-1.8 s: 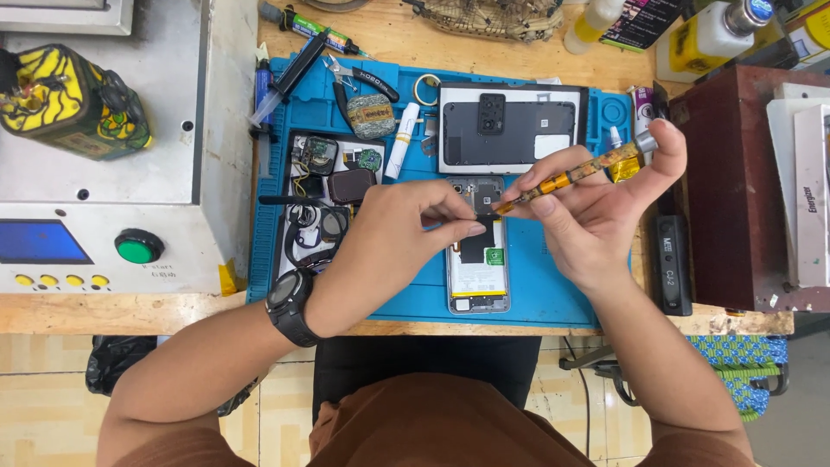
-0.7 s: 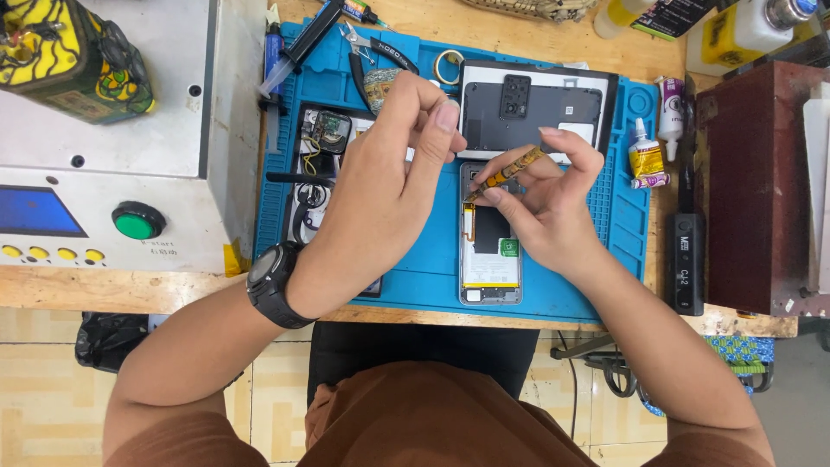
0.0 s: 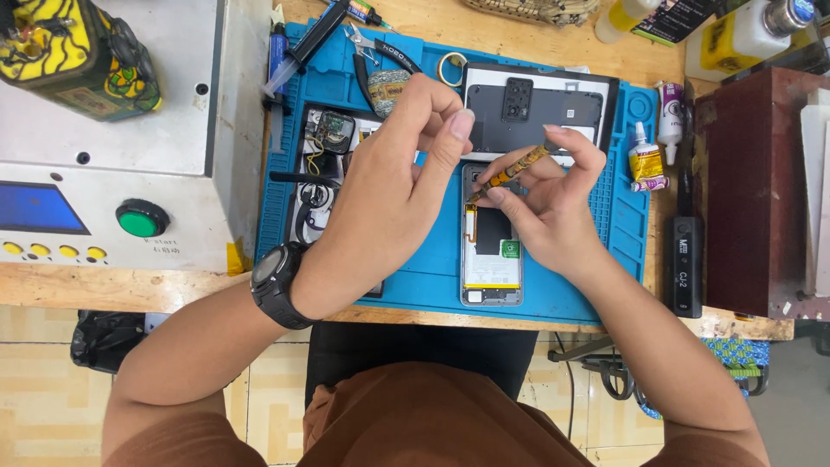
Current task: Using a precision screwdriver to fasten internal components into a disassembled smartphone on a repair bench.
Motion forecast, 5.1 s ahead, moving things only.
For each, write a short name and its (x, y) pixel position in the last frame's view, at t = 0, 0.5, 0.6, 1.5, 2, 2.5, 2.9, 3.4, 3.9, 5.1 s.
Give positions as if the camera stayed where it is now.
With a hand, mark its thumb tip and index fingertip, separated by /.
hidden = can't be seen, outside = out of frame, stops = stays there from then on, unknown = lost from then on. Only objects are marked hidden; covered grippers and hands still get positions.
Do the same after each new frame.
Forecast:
orange patterned precision screwdriver: (512, 170) (498, 188) (496, 189) (498, 184) (505, 187) (497, 185) (499, 187) (496, 186) (576, 155) (636, 172)
left hand: (465, 124)/(462, 135) (472, 136)/(463, 133) (472, 136)/(463, 134) (456, 107)/(457, 105) (469, 106)/(472, 129) (474, 118)/(464, 117) (472, 108)/(473, 135) (480, 129)/(475, 125) (494, 168)/(494, 157) (522, 210)/(515, 202)
right hand: (492, 192)/(541, 143) (484, 207)/(513, 165) (491, 203)/(507, 165) (484, 203)/(498, 159) (498, 199)/(502, 163) (495, 198)/(502, 160) (490, 198)/(501, 155) (489, 199)/(499, 158) (535, 183)/(641, 104) (570, 193)/(722, 138)

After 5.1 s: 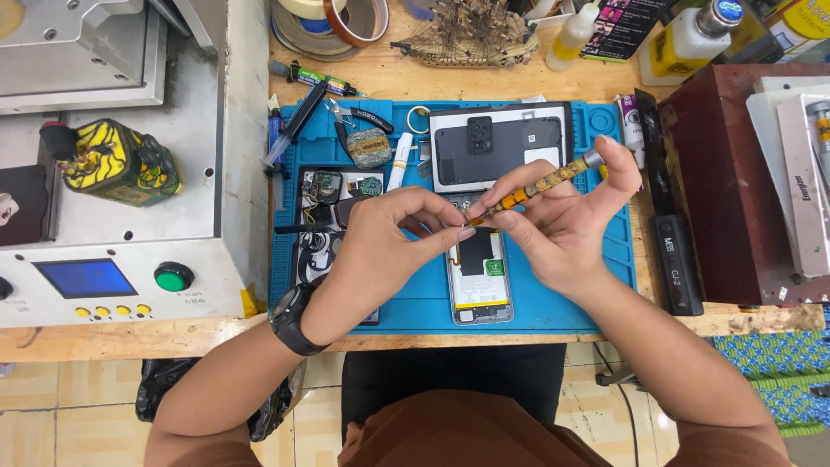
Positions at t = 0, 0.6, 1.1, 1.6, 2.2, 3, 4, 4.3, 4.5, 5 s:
orange patterned precision screwdriver: (538, 187) (526, 177) (500, 165) (495, 169) (486, 182) (486, 179) (483, 182) (551, 129) (546, 130) (557, 125)
left hand: (469, 231)/(463, 225) (462, 223)/(455, 194) (442, 232)/(430, 206) (445, 229)/(441, 185) (435, 225)/(441, 200) (428, 224)/(438, 203) (424, 221)/(437, 203) (436, 222)/(445, 197) (438, 221)/(448, 198) (450, 219)/(453, 194)
right hand: (500, 211)/(584, 152) (495, 198)/(560, 147) (486, 189)/(513, 134) (482, 193)/(503, 141) (479, 201)/(490, 158) (482, 189)/(480, 150) (477, 204)/(481, 154) (523, 157)/(571, 91) (528, 156)/(568, 82) (526, 148)/(591, 76)

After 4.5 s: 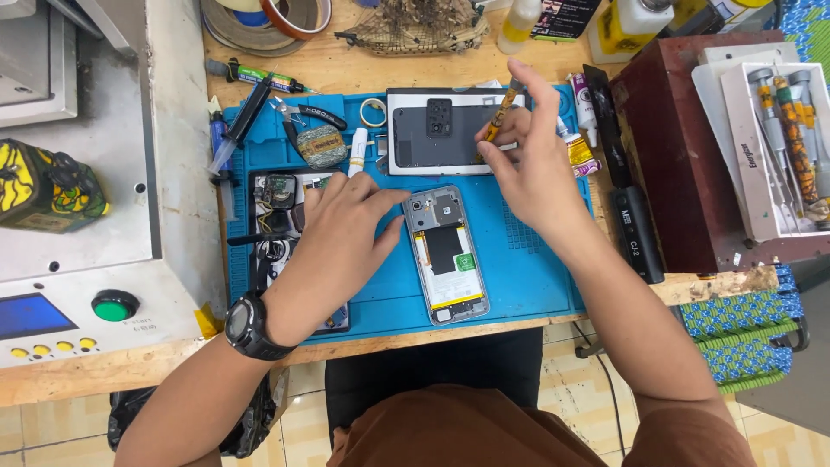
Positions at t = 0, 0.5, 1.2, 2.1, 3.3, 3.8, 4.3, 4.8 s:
orange patterned precision screwdriver: (499, 117) (508, 112) (480, 161) (483, 147) (466, 153) (468, 155) (463, 158) (462, 155)
left hand: (399, 219)/(407, 194) (410, 217)/(412, 190) (436, 224)/(426, 219) (420, 225)/(416, 203) (403, 205)/(402, 195) stops
right hand: (484, 144)/(516, 66) (480, 137)/(537, 59) (455, 196)/(511, 105) (461, 174)/(501, 105) (454, 181)/(469, 124) (453, 182)/(469, 135) (456, 178)/(465, 127) (458, 173)/(460, 128)

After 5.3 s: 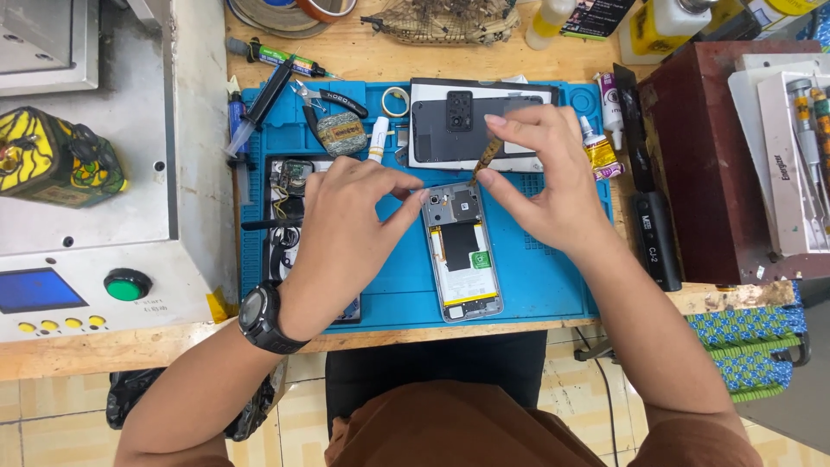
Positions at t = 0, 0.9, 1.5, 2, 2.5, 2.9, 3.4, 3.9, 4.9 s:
orange patterned precision screwdriver: (489, 152) (485, 150) (505, 107) (512, 138) (499, 160) (504, 165) (500, 175) (498, 179) (485, 158)
left hand: (423, 197)/(422, 188) (423, 197)/(422, 189) (419, 201)/(422, 193) (430, 212)/(435, 183) (441, 217)/(443, 210) (438, 217)/(440, 209) (441, 218)/(441, 213) (438, 219)/(439, 216) (403, 203)/(408, 183)
right hand: (481, 166)/(491, 125) (475, 177)/(490, 120) (488, 127)/(533, 70) (486, 158)/(550, 78) (477, 183)/(536, 104) (483, 186)/(545, 109) (481, 195)/(536, 127) (481, 197)/(537, 128) (470, 174)/(512, 114)

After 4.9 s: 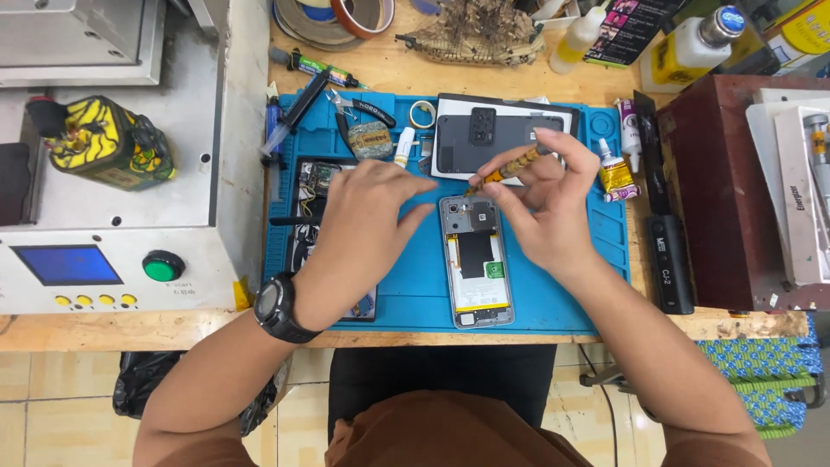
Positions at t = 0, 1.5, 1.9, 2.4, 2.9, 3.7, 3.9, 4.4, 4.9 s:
orange patterned precision screwdriver: (510, 167) (458, 190) (467, 194) (462, 208) (462, 202) (459, 196) (514, 132) (494, 93) (517, 101)
left hand: (427, 206)/(433, 187) (416, 193)/(424, 181) (427, 170)/(422, 169) (431, 152)/(414, 197) (376, 230)/(388, 242) (457, 345)/(441, 333) (468, 276)/(439, 278) (456, 214)/(417, 229) (456, 210)/(440, 192)
right hand: (493, 182)/(539, 127) (454, 199)/(458, 158) (457, 206)/(462, 166) (450, 219)/(453, 179) (459, 212)/(453, 181) (453, 216)/(446, 166) (489, 162)/(525, 77) (480, 124)/(506, 42) (491, 131)/(544, 36)

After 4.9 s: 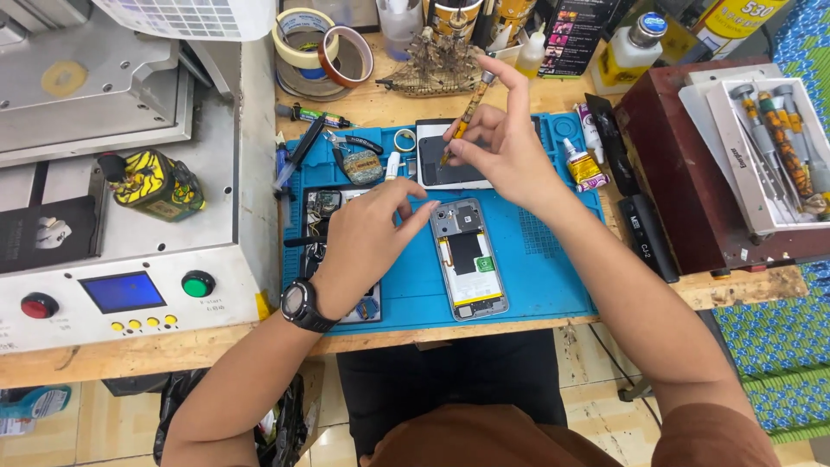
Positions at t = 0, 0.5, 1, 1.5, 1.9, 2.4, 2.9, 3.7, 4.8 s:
orange patterned precision screwdriver: (468, 114) (462, 137) (469, 138) (473, 137) (477, 135) (474, 141) (457, 172) (496, 128) (495, 161)
left hand: (434, 209)/(420, 198) (432, 205)/(427, 193) (429, 206)/(425, 201) (428, 205)/(425, 196) (424, 202)/(422, 196) (425, 204)/(424, 198) (418, 200)/(423, 192) (419, 194)/(415, 194) (402, 175)/(404, 167)
right hand: (452, 141)/(478, 62) (444, 167)/(483, 78) (450, 169)/(496, 77) (452, 167)/(501, 77) (455, 163)/(511, 74) (453, 173)/(506, 86) (445, 195)/(484, 128) (475, 155)/(517, 82) (483, 186)/(499, 135)

